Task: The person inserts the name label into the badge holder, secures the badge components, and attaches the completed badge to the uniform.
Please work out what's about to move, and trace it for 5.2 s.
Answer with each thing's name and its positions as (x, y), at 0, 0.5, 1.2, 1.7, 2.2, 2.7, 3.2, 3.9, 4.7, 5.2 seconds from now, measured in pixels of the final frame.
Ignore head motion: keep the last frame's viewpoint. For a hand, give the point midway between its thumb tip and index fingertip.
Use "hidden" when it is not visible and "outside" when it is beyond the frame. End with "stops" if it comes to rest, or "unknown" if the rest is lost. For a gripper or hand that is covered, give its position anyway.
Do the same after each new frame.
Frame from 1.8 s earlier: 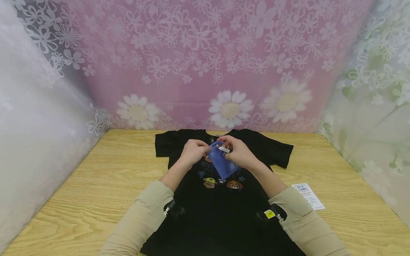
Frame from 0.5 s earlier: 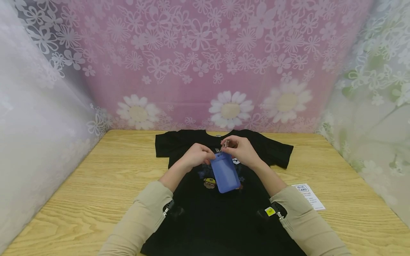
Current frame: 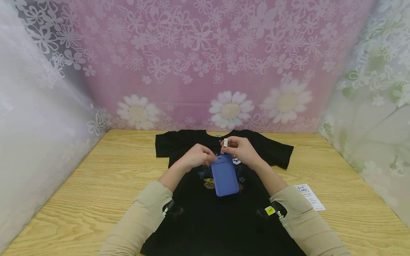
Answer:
blue badge holder frame with clear window: (225, 176) (225, 176) (220, 173) (219, 173) (219, 174) (219, 174) (219, 174) (221, 175) (220, 168) (220, 164)
blue badge holder back cover: (225, 176) (225, 176) (220, 173) (219, 173) (219, 174) (219, 174) (219, 174) (221, 175) (220, 168) (220, 164)
metal badge clip: (226, 144) (225, 145) (238, 143) (246, 153) (258, 168) (260, 177) (261, 178) stops
left hand: (221, 159) (220, 159) (216, 158) (215, 158) (215, 158) (215, 159) (215, 159) (217, 160) (214, 155) (212, 152)
right hand: (225, 147) (225, 148) (237, 146) (249, 154) (260, 168) (263, 175) (264, 176) (265, 170) (246, 168) (240, 171)

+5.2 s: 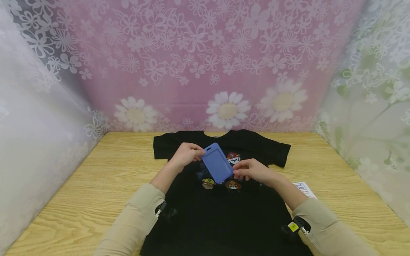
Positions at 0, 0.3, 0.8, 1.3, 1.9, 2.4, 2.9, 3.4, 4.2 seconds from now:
blue badge holder frame with clear window: (217, 164) (218, 162) (218, 166) (215, 171) (217, 173) (217, 170) (217, 168) (218, 163) (219, 154)
blue badge holder back cover: (217, 164) (218, 162) (218, 166) (215, 171) (217, 173) (217, 170) (217, 168) (218, 163) (219, 154)
left hand: (209, 152) (210, 151) (211, 152) (214, 155) (217, 156) (220, 155) (221, 155) (220, 158) (222, 160)
right hand: (237, 170) (238, 170) (235, 168) (233, 163) (231, 155) (230, 155) (231, 155) (232, 153) (234, 151)

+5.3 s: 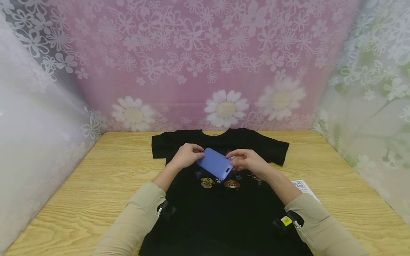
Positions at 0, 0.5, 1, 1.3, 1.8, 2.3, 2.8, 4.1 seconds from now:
blue badge holder back cover: (215, 164) (214, 164) (215, 160) (216, 158) (217, 156) stops

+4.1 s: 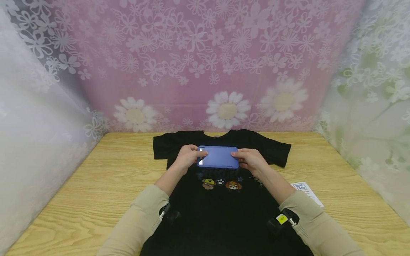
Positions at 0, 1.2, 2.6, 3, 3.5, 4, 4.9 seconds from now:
blue badge holder back cover: (221, 157) (218, 157) (224, 157) (227, 157) (230, 157) (232, 156) (248, 150)
left hand: (208, 154) (205, 154) (205, 151) (205, 151) (206, 151) (204, 150) (201, 148)
right hand: (235, 154) (234, 154) (239, 153) (240, 154) (244, 154) (248, 152) (264, 148)

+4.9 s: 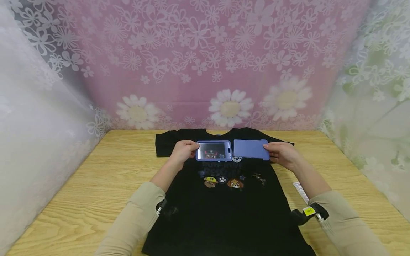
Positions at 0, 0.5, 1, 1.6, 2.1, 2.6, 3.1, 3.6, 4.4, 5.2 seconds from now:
blue badge holder back cover: (251, 149) (257, 154) (257, 160) stops
white printed name label: (301, 191) (301, 191) (301, 191) (301, 191) (301, 191) (301, 191) (301, 191) (301, 191) (311, 196) (312, 196)
right hand: (267, 146) (271, 151) (271, 158) (272, 159) (276, 157) (284, 154) (295, 161) (307, 175) (308, 186) (309, 189)

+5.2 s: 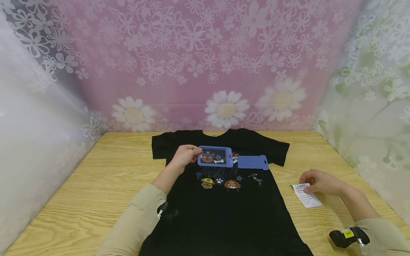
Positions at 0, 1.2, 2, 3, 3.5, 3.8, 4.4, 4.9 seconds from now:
white printed name label: (306, 195) (304, 190) (297, 168) (269, 148) (253, 144) (243, 146) (233, 151) (231, 152)
right hand: (304, 188) (308, 181) (308, 162) (283, 149) (268, 146) (258, 146) (248, 151) (245, 153)

